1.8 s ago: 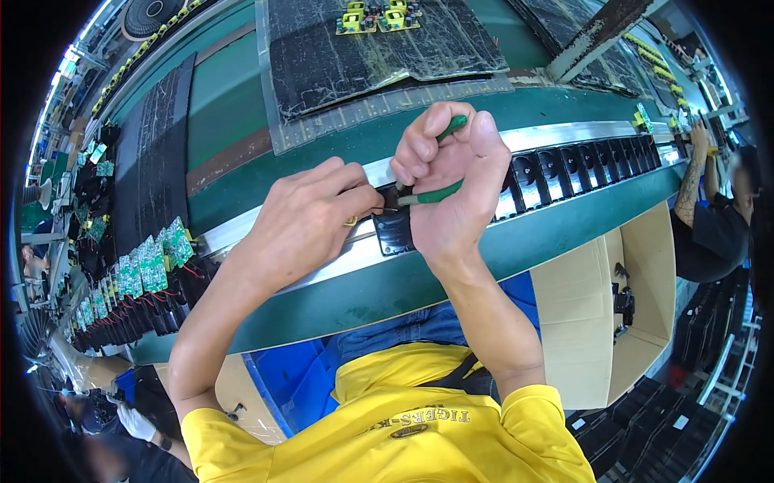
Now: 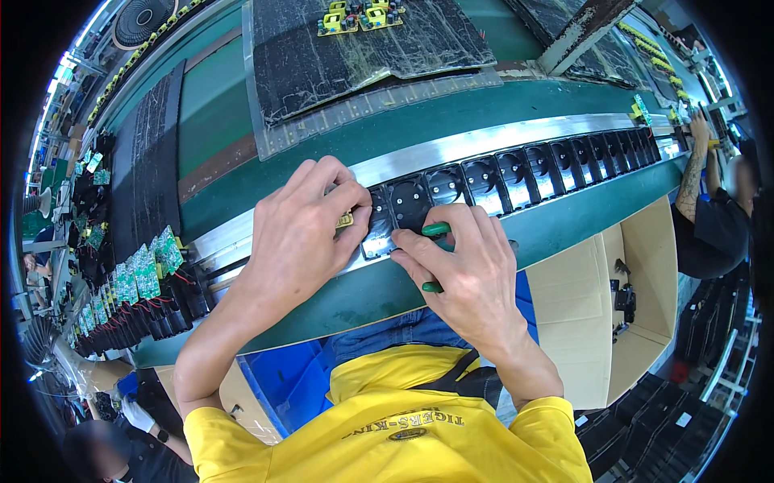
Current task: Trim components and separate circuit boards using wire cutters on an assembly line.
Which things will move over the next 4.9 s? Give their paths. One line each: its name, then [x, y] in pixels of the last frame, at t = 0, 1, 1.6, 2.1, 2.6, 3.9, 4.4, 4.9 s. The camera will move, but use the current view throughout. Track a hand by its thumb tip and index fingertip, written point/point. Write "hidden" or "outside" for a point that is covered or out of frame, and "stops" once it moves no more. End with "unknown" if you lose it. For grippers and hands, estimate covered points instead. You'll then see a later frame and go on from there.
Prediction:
green-handled wire cutters: [433, 251] [411, 202] [394, 206] [428, 247] [567, 189] [565, 162] [538, 209] [477, 243]
green and yellow circuit board: [345, 220] hidden hidden [373, 177] [253, 191] hidden [187, 236] [187, 236]
green and yellow circuit board: [336, 24] [336, 24] [336, 24] [336, 24] [336, 24] [373, 74] [374, 295] [281, 262]
black plastic housing: [377, 225] [377, 225] [377, 225] [365, 228] [279, 261] [205, 278] stops
left hand: [354, 210]/[356, 208] [366, 213]/[360, 213] [378, 215]/[372, 211] [359, 196]/[368, 180] [262, 256]/[276, 226] [377, 93]/[381, 45] [422, 287]/[440, 228] [350, 247]/[348, 245]
right hand: [404, 250]/[404, 236] [449, 123]/[398, 137] [415, 143]/[415, 177] [407, 248]/[400, 230] [515, 200]/[523, 174] [510, 167]/[512, 119] [429, 247]/[434, 216] [384, 277]/[391, 242]

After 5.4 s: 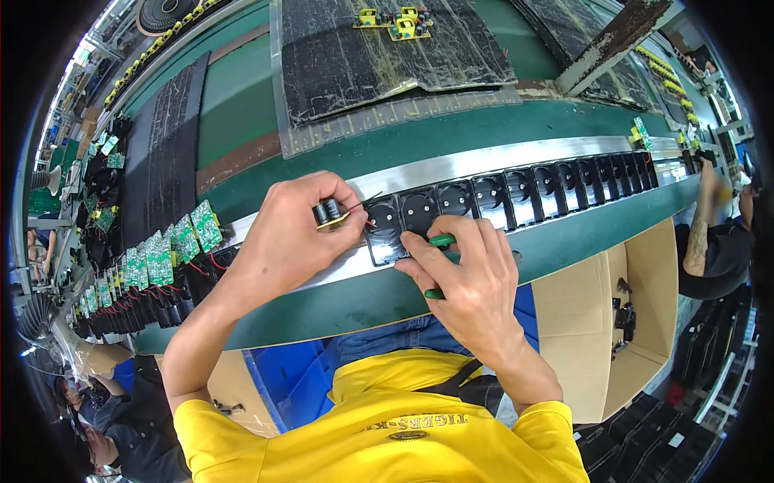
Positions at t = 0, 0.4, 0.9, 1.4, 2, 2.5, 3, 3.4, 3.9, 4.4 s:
green-handled wire cutters: [438, 261] [438, 262] [438, 260] [443, 288] [415, 203] [407, 193] [438, 262] [436, 263] [438, 260] [435, 212]
green and yellow circuit board: [333, 215] [337, 211] [335, 211] [338, 217] [349, 229] [350, 227] [348, 227] [352, 226] [370, 226] hidden
left hand: [352, 221]/[348, 217] [351, 219]/[348, 213] [352, 219]/[348, 213] [352, 219]/[351, 212] [349, 223]/[358, 219] [357, 221]/[359, 217] [365, 222]/[367, 217] [368, 214]/[368, 217] [376, 217]/[376, 217] [374, 221]/[369, 219]
right hand: [409, 260]/[410, 239] [407, 260]/[410, 241] [407, 260]/[410, 241] [404, 260]/[403, 222] [464, 127]/[415, 145] [438, 119]/[392, 129] [416, 261]/[412, 246] [411, 261]/[409, 248] [412, 260]/[408, 247] [456, 140]/[421, 140]

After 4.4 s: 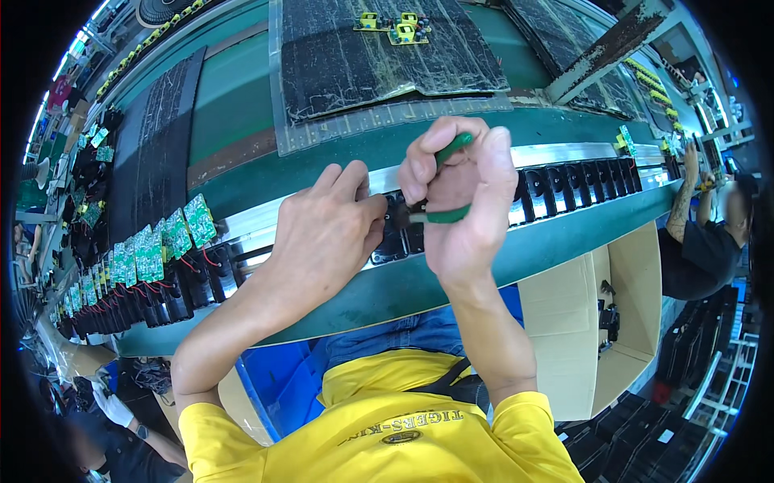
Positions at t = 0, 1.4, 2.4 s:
green-handled wire cutters: [438, 208] [419, 259] [491, 255]
green and yellow circuit board: hidden [385, 155] [223, 212]
black plastic housing: [388, 233] [384, 227] [238, 266]
left hand: [370, 220]/[365, 217] [378, 182]/[390, 160] [325, 54]/[343, 14]
right hand: [459, 140]/[427, 139] [413, 257]/[403, 243] [435, 268]/[438, 236]

